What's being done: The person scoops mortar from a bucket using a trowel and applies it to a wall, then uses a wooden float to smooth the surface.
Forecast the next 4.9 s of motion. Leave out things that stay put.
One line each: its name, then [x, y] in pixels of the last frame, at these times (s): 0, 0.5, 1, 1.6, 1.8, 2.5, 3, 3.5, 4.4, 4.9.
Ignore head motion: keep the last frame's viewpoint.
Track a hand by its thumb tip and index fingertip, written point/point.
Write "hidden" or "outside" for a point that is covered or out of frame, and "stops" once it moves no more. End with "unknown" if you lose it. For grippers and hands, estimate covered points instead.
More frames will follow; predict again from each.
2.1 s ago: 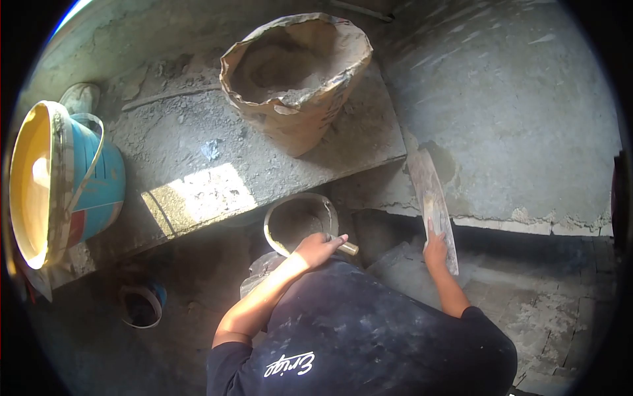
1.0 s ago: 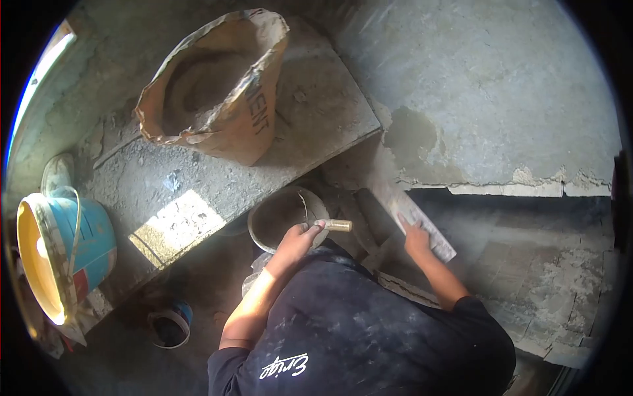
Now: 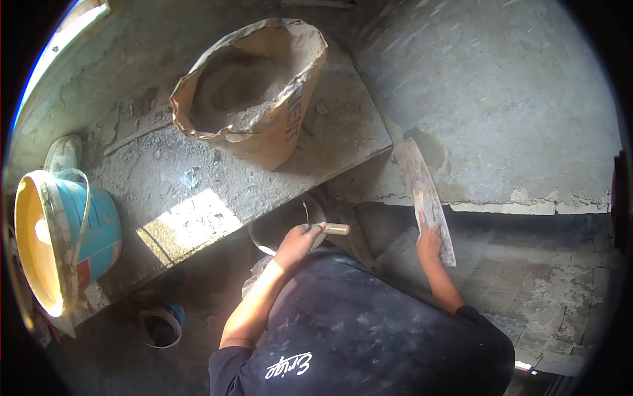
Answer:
long wooden float: [426, 200] [423, 204] [425, 207] [427, 205] [414, 222] [416, 219] [442, 189] [421, 203] [406, 238] [434, 202]
small grey mortar bucket: [287, 225] [284, 225] [287, 228] [288, 229] [285, 232] [290, 233] [297, 230] [289, 234] [310, 234] [317, 237]
wooden-handled trowel: [322, 228] [321, 227] [324, 230] [326, 232] [322, 236] [324, 243] [333, 235] [324, 247] [339, 246] [346, 247]
left hand: [323, 224]/[315, 240] [327, 226]/[320, 235] [326, 228]/[317, 243] [330, 233]/[321, 244] [326, 235]/[318, 248] [324, 240]/[312, 252] [337, 240]/[322, 247] [324, 241]/[310, 251] [332, 246]/[320, 259] [337, 247]/[326, 259]
right hand: [425, 236]/[421, 212] [422, 246]/[422, 216] [428, 236]/[419, 214] [429, 236]/[422, 213] [419, 244]/[409, 221] [418, 246]/[411, 224] [437, 224]/[436, 202] [416, 237]/[414, 215] [403, 250]/[395, 232] [425, 239]/[428, 220]

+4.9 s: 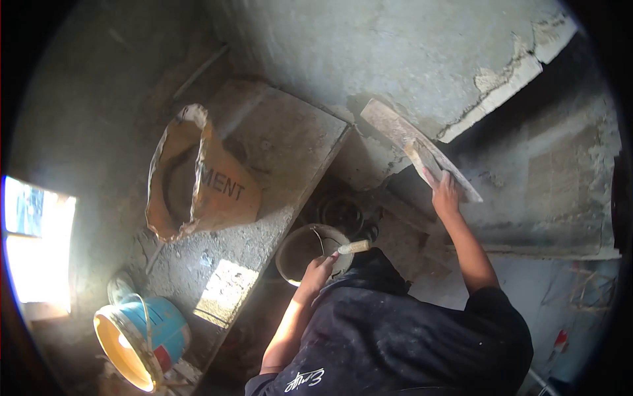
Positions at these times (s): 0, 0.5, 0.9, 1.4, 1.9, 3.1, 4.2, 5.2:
long wooden float: [420, 148] [412, 182] [415, 159] [407, 137] [404, 157] [414, 151] [423, 221] [411, 215]
small grey mortar bucket: [313, 254] [314, 256] [322, 248] [306, 251] [297, 252] [300, 247] [291, 261] [297, 253]
wooden-handled trowel: [345, 248] [346, 250] [355, 248] [337, 241] [327, 244] [329, 238] [318, 249] [324, 241]
left hand: [335, 253]/[333, 268] [333, 259]/[330, 275] [333, 251]/[331, 267] [323, 249]/[323, 265] [318, 252]/[317, 269] [314, 245]/[316, 258] [306, 257]/[306, 271] [315, 248]/[315, 262]
right hand: [437, 190]/[424, 171] [426, 212]/[413, 195] [431, 188]/[416, 173] [423, 177]/[410, 158] [418, 190]/[408, 167] [434, 185]/[423, 165] [429, 237]/[423, 220] [425, 243]/[431, 229]

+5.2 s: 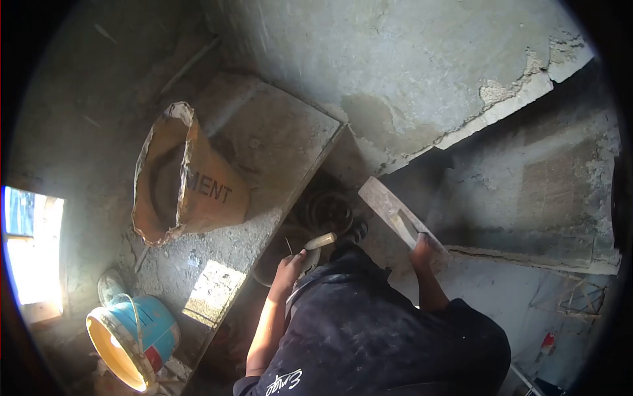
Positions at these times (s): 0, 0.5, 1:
long wooden float: [402, 218] [440, 154] [395, 242]
small grey mortar bucket: [285, 256] [310, 242] [285, 255]
wooden-handled trowel: [313, 245] [340, 248] [316, 249]
right hand: [415, 246]/[421, 232] [449, 198]/[459, 184] [411, 258]/[416, 252]

